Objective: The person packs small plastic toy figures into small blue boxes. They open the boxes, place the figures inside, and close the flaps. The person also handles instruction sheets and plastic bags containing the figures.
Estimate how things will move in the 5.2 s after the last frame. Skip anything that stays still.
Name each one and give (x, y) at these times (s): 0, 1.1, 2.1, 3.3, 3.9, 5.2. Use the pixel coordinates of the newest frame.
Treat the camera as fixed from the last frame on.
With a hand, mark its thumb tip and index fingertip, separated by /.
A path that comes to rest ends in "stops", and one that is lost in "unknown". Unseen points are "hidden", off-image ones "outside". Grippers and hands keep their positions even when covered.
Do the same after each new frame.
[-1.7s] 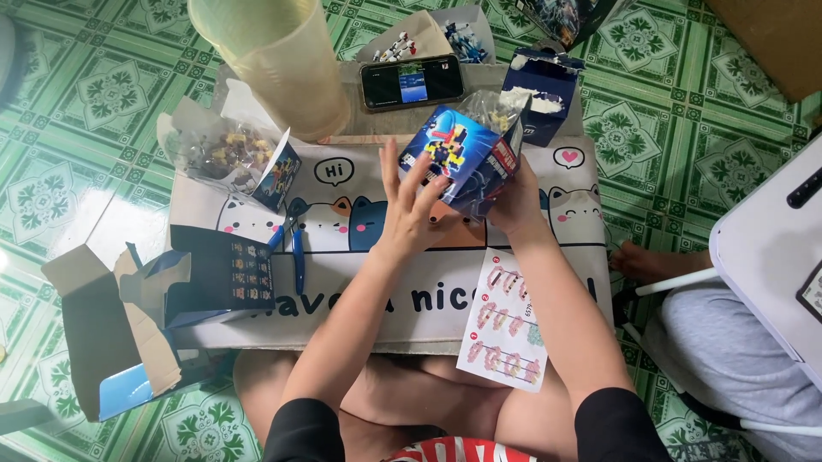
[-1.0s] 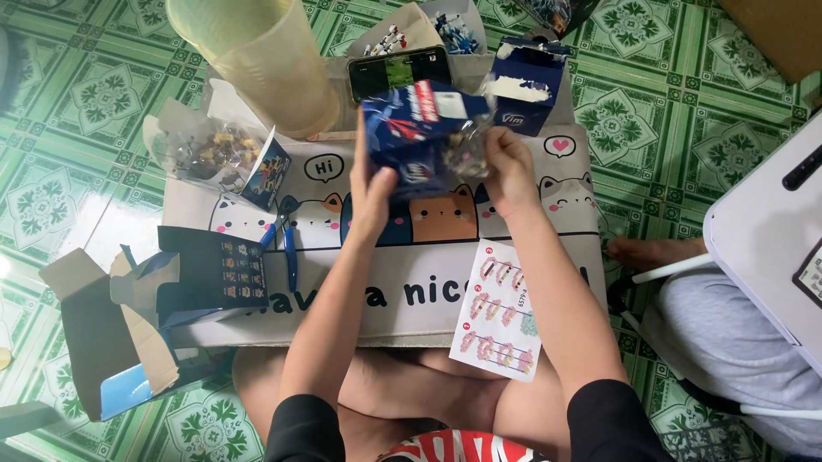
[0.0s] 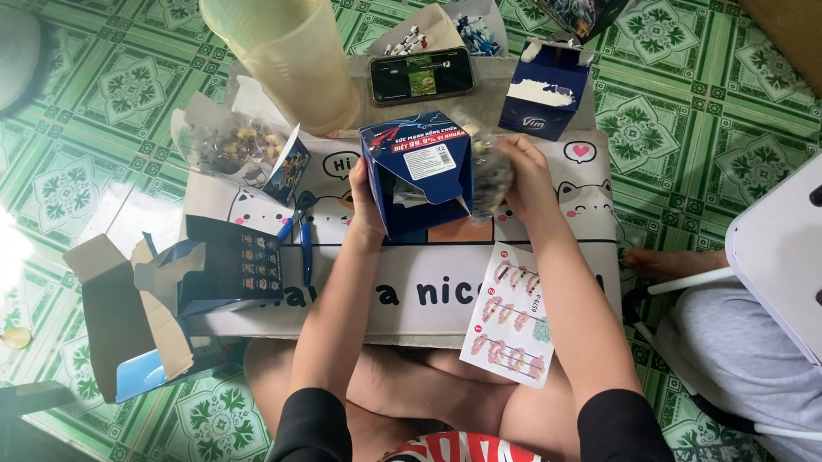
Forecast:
blue Vim box with robot print: (417, 173) (441, 151) (436, 147) (391, 131) (385, 129) (351, 143)
clear bag of toy bricks: (489, 171) hidden hidden (459, 188) stops
instruction sheet with gray diagrams: (408, 195) hidden hidden (458, 122) (520, 142) (481, 166)
left hand: (348, 162)/(383, 154) (391, 166)/(417, 154) (393, 163)/(415, 151) (360, 133)/(377, 132) (366, 132)/(342, 107) (368, 75)/(370, 67)
right hand: (503, 140)/(501, 144) (449, 202)/(435, 178) (463, 185)/(439, 157) (542, 144)/(490, 121) (526, 137)/(537, 131) (501, 154)/(500, 141)

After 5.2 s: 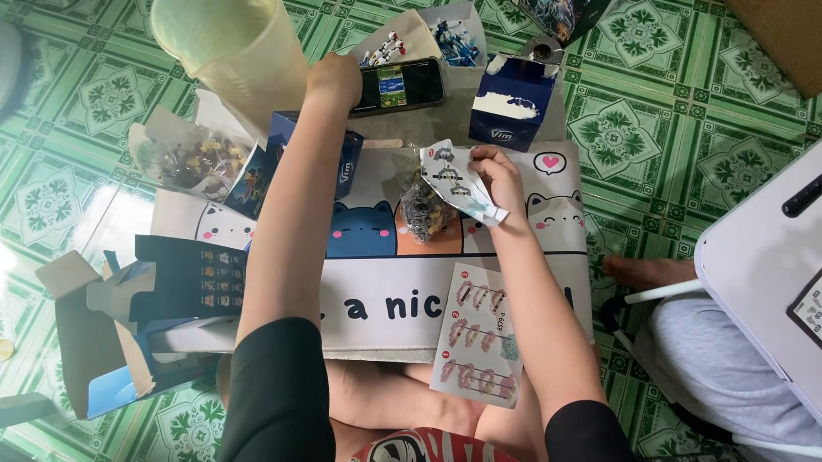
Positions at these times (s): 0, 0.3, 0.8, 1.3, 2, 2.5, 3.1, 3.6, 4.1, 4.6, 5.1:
instruction sheet with gray diagrams: (457, 181) (457, 183) (456, 185) (454, 181) (427, 215) (395, 207) (426, 155) (420, 160) (403, 195) (402, 265) (430, 278)
instruction sheet with pink diagrams: (478, 335) (478, 335) (478, 335) (478, 335) (478, 335) (478, 335) (478, 335) (478, 335) (478, 335) (489, 339) (432, 365)
left hand: (343, 87)/(346, 78) (347, 87)/(345, 80) (340, 97)/(340, 88) (383, 75)/(395, 55) (350, 216)/(359, 222) (335, 192)/(340, 190) (383, 203)/(349, 158) (391, 215)/(396, 204) (376, 202)/(379, 190) (369, 267)/(402, 197) (404, 273)/(429, 255)
right hand: (477, 168)/(475, 155) (478, 169)/(476, 157) (476, 170)/(473, 158) (479, 167)/(476, 156) (458, 188)/(454, 171) (422, 205)/(435, 171) (447, 175)/(469, 155) (455, 175)/(480, 127) (525, 143)/(528, 129) (507, 336)/(528, 308) (456, 347)/(490, 318)

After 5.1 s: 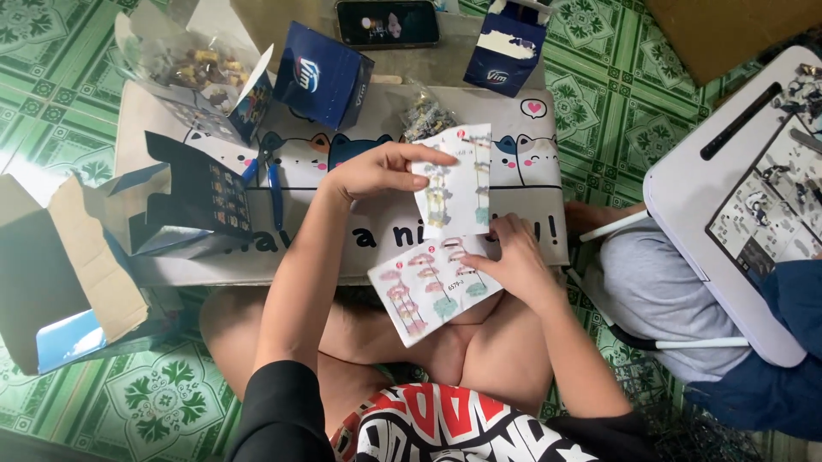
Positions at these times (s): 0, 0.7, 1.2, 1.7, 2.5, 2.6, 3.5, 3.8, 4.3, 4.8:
clear bag of toy bricks: (426, 117) (426, 117) (426, 117) (426, 117) (450, 201) (452, 198) (432, 150) stops
instruction sheet with gray diagrams: (453, 180) (444, 223) (405, 213) (403, 221) (430, 180) stops
instruction sheet with pink diagrams: (434, 285) (507, 220) (520, 166) (457, 186) (515, 199) (509, 208) (468, 224) (467, 151) (456, 101) (468, 120)
left hand: (426, 178)/(453, 158) (404, 222)/(417, 192) (394, 223)/(409, 201) (412, 240)/(412, 202) (445, 228)/(437, 171) (440, 223)/(426, 165) (436, 248)/(380, 190) (455, 160)/(387, 80) (430, 85)/(434, 72) (437, 88)/(453, 81)
right hand: (462, 260)/(490, 234) (490, 216)/(510, 182) (567, 166)/(556, 153) (487, 177)/(473, 174) (527, 192)/(514, 200) (516, 191)/(495, 174) (499, 235)/(532, 194) (503, 141)/(543, 81) (484, 99)/(483, 92) (481, 112)/(473, 106)

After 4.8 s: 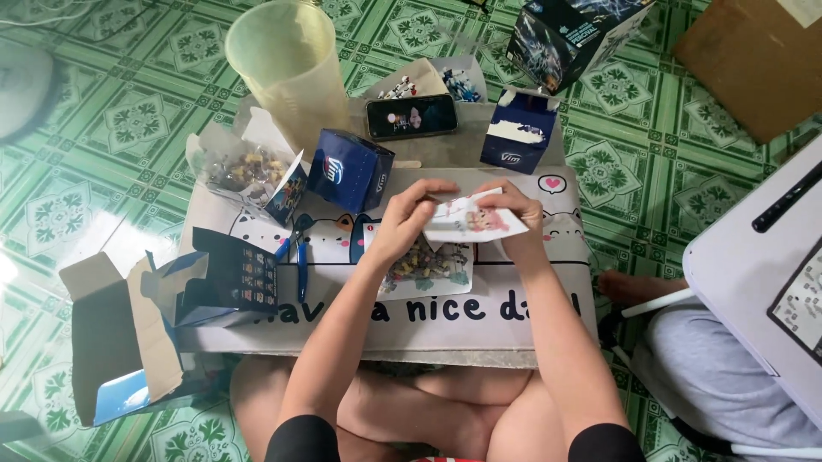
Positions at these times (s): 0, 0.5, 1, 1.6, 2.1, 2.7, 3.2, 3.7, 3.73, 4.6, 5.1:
instruction sheet with pink diagrams: (473, 217) (467, 229) (451, 226) (451, 211) (443, 211) (445, 221) (442, 231) (468, 201) (469, 201) (465, 210) (462, 196)
left hand: (432, 199)/(452, 187) (444, 211)/(447, 196) (435, 204)/(442, 207) (441, 199)/(440, 204) (425, 190)/(434, 189) (425, 197)/(435, 196) (398, 187)/(409, 222) (438, 200)/(443, 207) (440, 202)/(445, 204) (449, 219)/(461, 210) (453, 216)/(449, 212)
right hand: (482, 213)/(477, 205) (491, 196)/(488, 200) (462, 219)/(471, 187) (456, 204)/(470, 175) (458, 204)/(455, 218) (477, 199)/(472, 222) (465, 208)/(462, 229) (497, 189)/(482, 202) (497, 187)/(484, 202) (483, 194)/(478, 193) (485, 195)/(476, 180)

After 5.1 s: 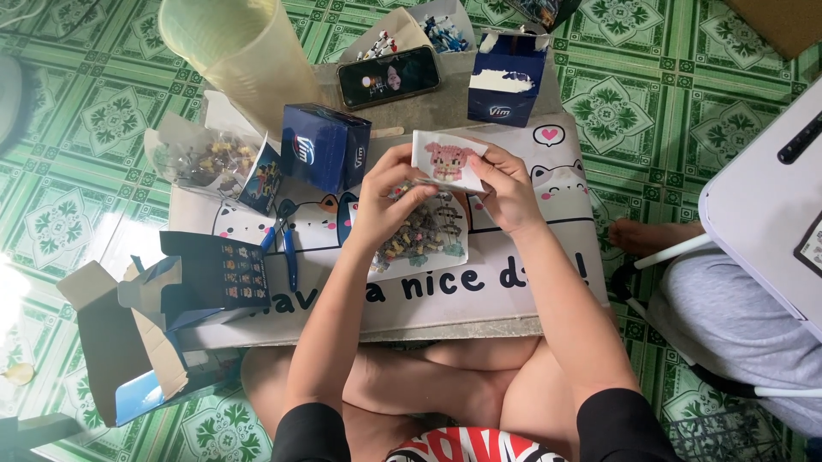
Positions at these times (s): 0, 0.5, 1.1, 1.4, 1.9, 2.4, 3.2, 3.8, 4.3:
left hand: (439, 185)/(435, 181) (421, 164)/(399, 138) (438, 183)/(421, 179) (438, 180)/(422, 186) (434, 181)/(424, 180) (432, 177)/(412, 165) (421, 164)/(422, 154) (429, 172)/(421, 171) (421, 168)/(411, 149)
right hand: (476, 157)/(465, 141) (477, 158)/(458, 143) (476, 156)/(466, 132) (480, 159)/(474, 142) (475, 159)/(477, 157) (473, 158)/(478, 160) (450, 165)/(454, 160) (464, 158)/(469, 154) (464, 162)/(466, 152)

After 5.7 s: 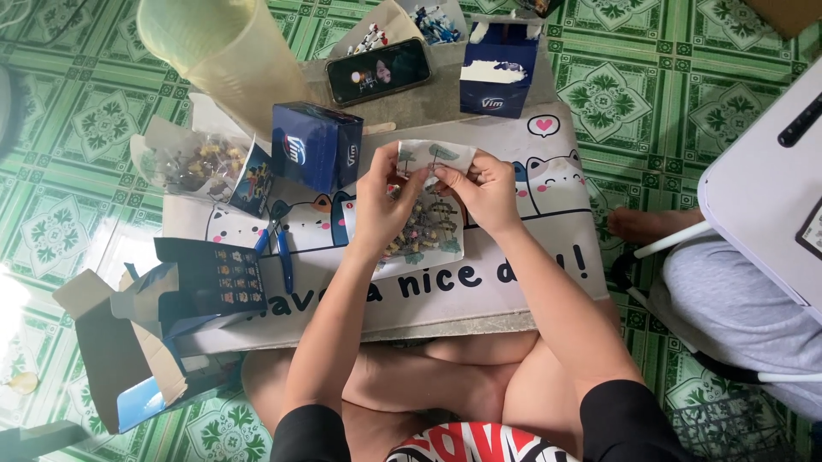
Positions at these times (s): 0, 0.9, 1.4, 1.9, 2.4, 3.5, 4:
instruction sheet with pink diagrams: (434, 160) (427, 151) (427, 153) (433, 139) (533, 64) hidden hidden
blue Vim box with torn white patch: (498, 69) (501, 75) (503, 72) (511, 60) (535, 29) (533, 56) (524, 56)
left hand: (425, 168)/(412, 148) (419, 171)/(401, 135) (420, 167)/(399, 133) (420, 159)/(409, 150) (516, 68)/(518, 40) (510, 69)/(509, 63) (515, 64)/(513, 67)
right hand: (435, 168)/(437, 163) (507, 117)/(502, 109) (519, 106)/(501, 104) (503, 117)/(503, 106) (506, 114)/(509, 113) (516, 105)/(516, 104) (517, 112)/(509, 110)

